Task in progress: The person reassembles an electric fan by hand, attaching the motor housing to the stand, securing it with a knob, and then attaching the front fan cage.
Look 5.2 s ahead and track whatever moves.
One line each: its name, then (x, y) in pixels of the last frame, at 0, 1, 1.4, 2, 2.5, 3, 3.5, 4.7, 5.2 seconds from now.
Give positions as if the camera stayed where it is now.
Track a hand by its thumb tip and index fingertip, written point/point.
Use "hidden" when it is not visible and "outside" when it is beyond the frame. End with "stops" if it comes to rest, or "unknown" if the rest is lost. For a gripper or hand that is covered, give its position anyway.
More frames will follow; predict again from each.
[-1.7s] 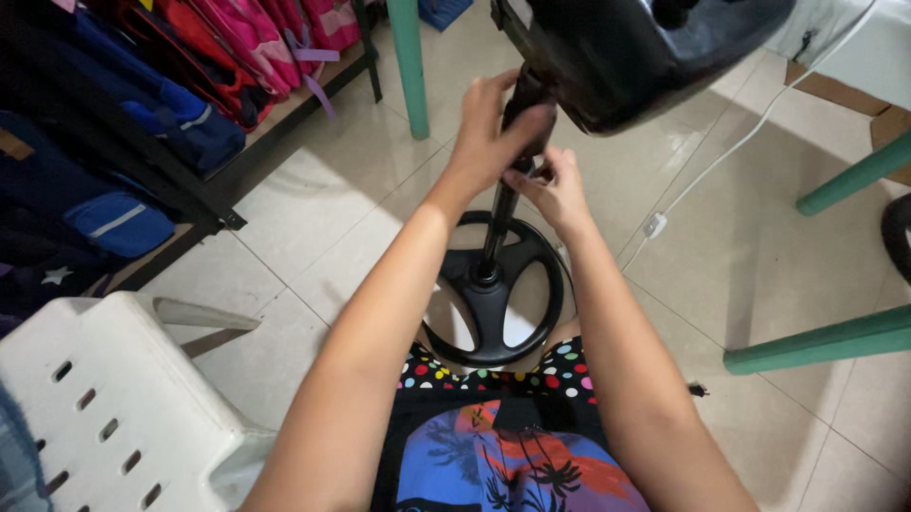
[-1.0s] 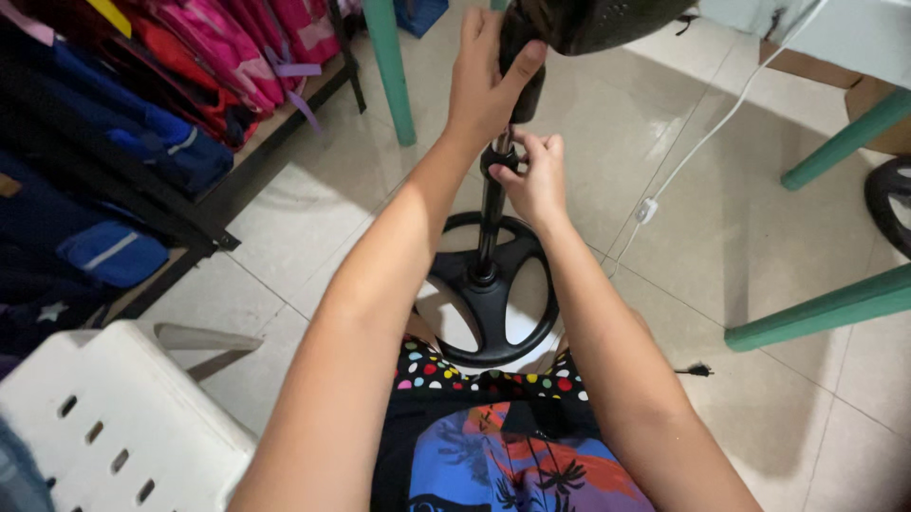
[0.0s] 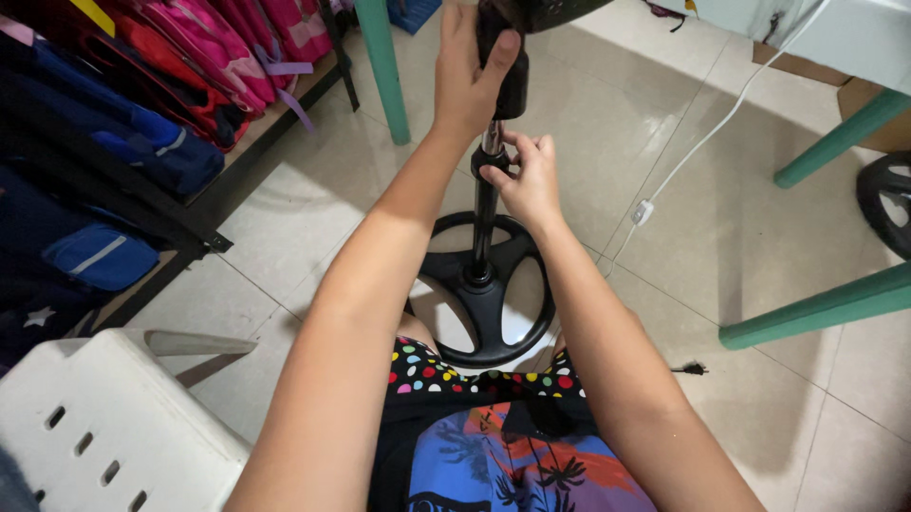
black fan motor housing: (534, 17) (565, 49) (565, 55) (567, 49) (574, 57) stops
black knob screw: (512, 168) (524, 166) (510, 152) (505, 161) (500, 199) (497, 197) (508, 184) (516, 173) (520, 172)
left hand: (513, 37)/outside (516, 92)/(492, 59) (514, 95)/(496, 63) (486, 93)/(472, 56) (441, 181)/(453, 181) (463, 193)/(474, 184) (467, 184)/(484, 183) (482, 153)/(488, 149) (477, 150)/(481, 149)
right hand: (482, 173)/(501, 135) (514, 180)/(517, 162) (506, 162)/(520, 148) (498, 172)/(511, 156) (507, 207)/(503, 187) (495, 211)/(500, 186) (508, 198)/(516, 173) (514, 186)/(525, 164) (516, 185)/(529, 162)

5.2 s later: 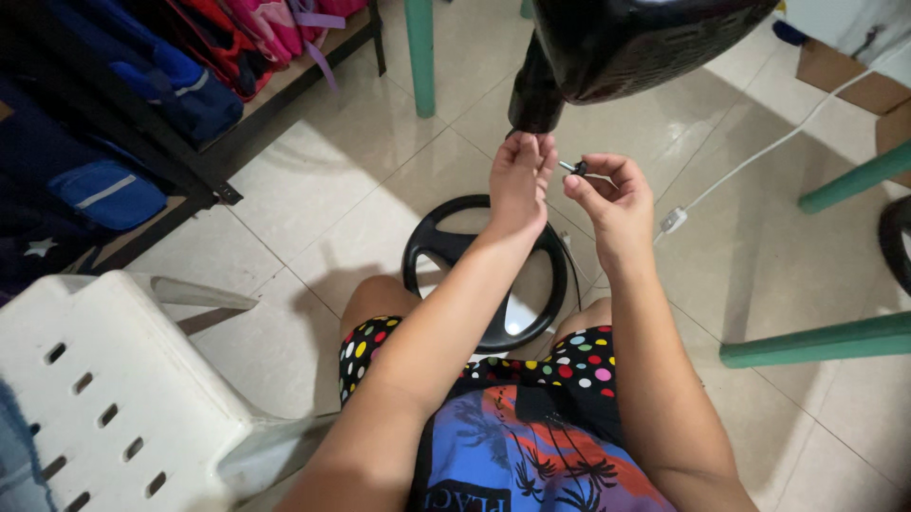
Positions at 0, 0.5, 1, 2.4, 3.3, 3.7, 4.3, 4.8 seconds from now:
black fan motor housing: (638, 43) (638, 43) (638, 43) (637, 52) (714, 62) (712, 66) (716, 62) (712, 75)
black knob screw: (576, 168) (572, 161) (568, 155) hidden (569, 160) (569, 145) (579, 144) (579, 134)
left hand: (530, 138)/(533, 137) (532, 144)/(524, 138) (527, 135)/(521, 131) (538, 131)/(531, 125) (560, 144)/(557, 140) (561, 142)/(554, 134) (565, 131)/(560, 129) (568, 133)/(567, 130)
right hand: (571, 181)/(587, 160) (568, 173)/(584, 153) (558, 164)/(577, 139) (538, 90)/(553, 72) (564, 168)/(595, 148) (567, 153)/(597, 148) (582, 154)/(611, 145) (583, 143)/(609, 134)

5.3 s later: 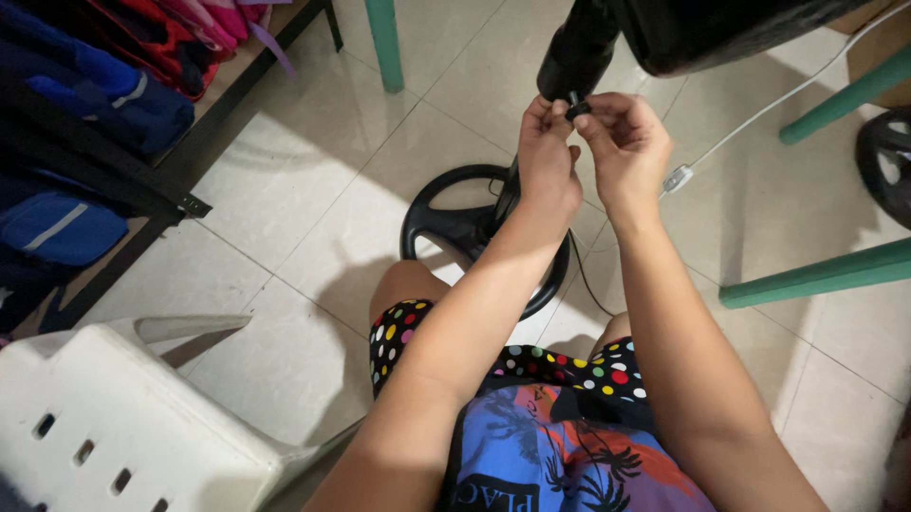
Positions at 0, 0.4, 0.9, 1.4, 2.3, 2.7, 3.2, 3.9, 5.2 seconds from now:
black fan motor housing: (719, 28) (701, 31) (694, 31) (682, 30) (682, 30) (691, 29) (689, 29) (683, 31) (692, 32)
black knob screw: (578, 107) (574, 103) (570, 100) (570, 103) (567, 104) (569, 105) (566, 106) (559, 108) (580, 102)
right hand: (580, 117)/(593, 100) (578, 109)/(589, 90) (569, 109)/(583, 97) (572, 112)/(587, 97) (574, 98)/(581, 113) (579, 104)/(584, 92) (547, 116)/(571, 91) (566, 82)/(561, 126) (562, 93)/(590, 106)

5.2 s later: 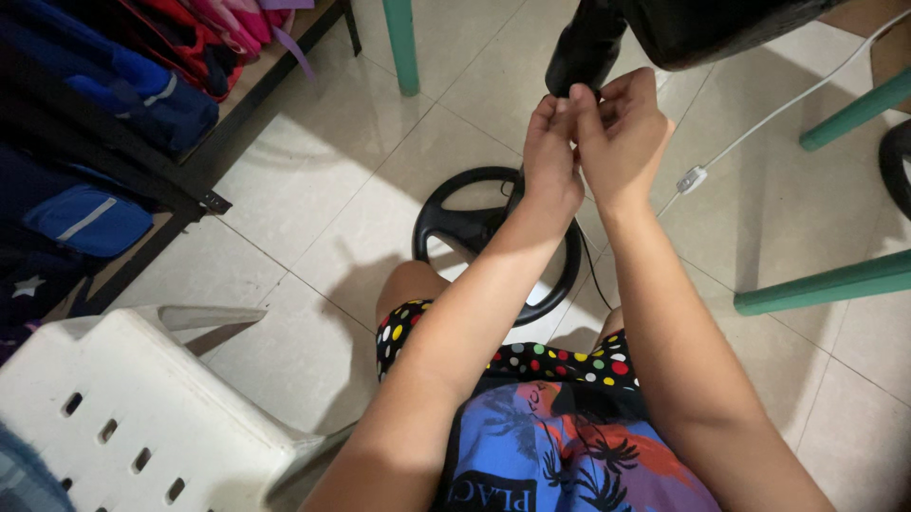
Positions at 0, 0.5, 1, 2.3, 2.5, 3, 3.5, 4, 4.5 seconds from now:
black fan motor housing: (712, 27) (690, 26) (696, 18) (666, 29) (676, 26) (669, 34) (655, 39) (649, 43) (648, 43)
black knob screw: (595, 95) (590, 106) (579, 93) (585, 96) (589, 95) (587, 97) (584, 95) stops
right hand: (577, 87)/(605, 100) (575, 110)/(604, 106) (557, 102)/(587, 83) (573, 100)/(597, 91) (577, 97)/(600, 88) (567, 100)/(595, 86) (568, 92)/(595, 99) (579, 73)/(594, 109) (564, 107)/(597, 89)

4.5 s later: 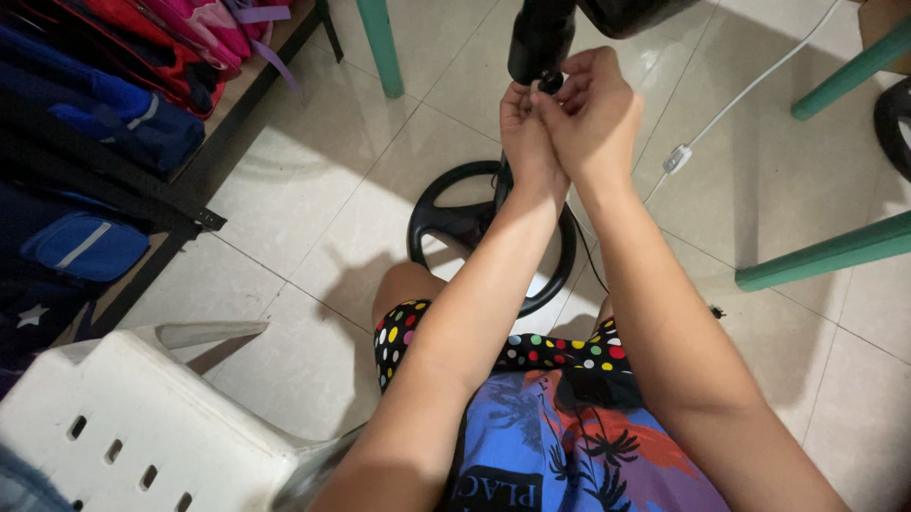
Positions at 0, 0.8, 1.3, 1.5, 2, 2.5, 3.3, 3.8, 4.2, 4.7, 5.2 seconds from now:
black fan motor housing: (621, 16) (625, 13) (637, 10) (628, 10) (641, 8) (636, 10) (604, 9) (598, 8) (603, 6) (638, 5) (652, 6)
black knob screw: (551, 82) (549, 81) (551, 80) (551, 79) (558, 76) (559, 82) (567, 91) (553, 85) (564, 78) (569, 84) (573, 90)
left hand: (538, 86)/(534, 77) (538, 85)/(533, 78) (541, 85)/(538, 79) (538, 90)/(532, 79) (543, 90)/(538, 79) (542, 92)/(537, 79) (534, 73)/(526, 76) (529, 78)/(526, 73) (533, 76)/(527, 73) (515, 91)/(529, 80) (521, 102)/(528, 92)
right hand: (537, 91)/(569, 70) (525, 94)/(566, 73) (553, 54)/(560, 94) (541, 91)/(566, 107) (544, 82)/(590, 64) (544, 82)/(573, 93) (553, 95)/(580, 97) (541, 90)/(570, 88) (553, 83)/(583, 79) (577, 88)/(585, 88) (581, 96)/(587, 93)

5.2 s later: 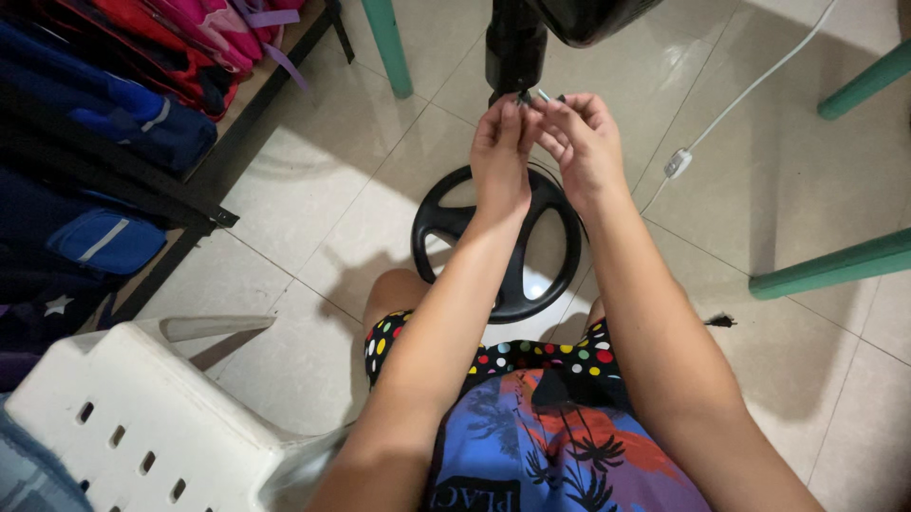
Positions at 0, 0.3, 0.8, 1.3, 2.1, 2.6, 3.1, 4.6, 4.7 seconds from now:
black fan motor housing: (581, 20) (581, 20) (581, 20) (581, 20) outside outside outside outside outside
black knob screw: (552, 98) (570, 130) (573, 143) (572, 135) hidden hidden hidden hidden hidden
small metal nut: (520, 101) (525, 123) (532, 127) (532, 123) (504, 91) hidden hidden (543, 110) hidden
left hand: (506, 110)/(513, 100) (514, 127)/(523, 118) (521, 135)/(533, 128) (518, 129)/(530, 126) (498, 97)/(509, 92) (508, 87)/(516, 74) (538, 102)/(532, 79) (539, 117)/(542, 108) (537, 116)/(539, 109)
right hand: (560, 104)/(567, 101) (555, 140)/(564, 111) (541, 133)/(550, 121) (538, 130)/(545, 120) (485, 20)/(503, 2) outside outside outside outside

